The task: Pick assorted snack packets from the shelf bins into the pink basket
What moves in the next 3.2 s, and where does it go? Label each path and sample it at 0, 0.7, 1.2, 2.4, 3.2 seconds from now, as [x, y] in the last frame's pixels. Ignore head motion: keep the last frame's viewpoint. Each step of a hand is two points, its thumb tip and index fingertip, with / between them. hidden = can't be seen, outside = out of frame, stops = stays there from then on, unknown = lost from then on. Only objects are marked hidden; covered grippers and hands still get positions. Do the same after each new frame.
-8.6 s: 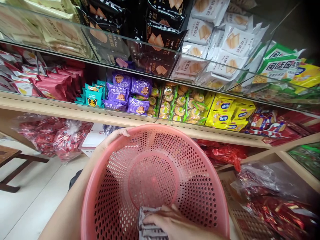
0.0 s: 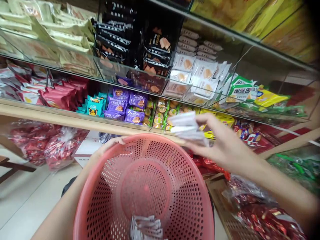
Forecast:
pink perforated plastic basket: [144, 193] [146, 200] stops
bunch of white snack packets: [187, 128] outside outside outside outside
left hand: [122, 149]/[133, 142] [125, 145]/[138, 139] stops
right hand: [189, 141]/[189, 126] outside outside outside outside

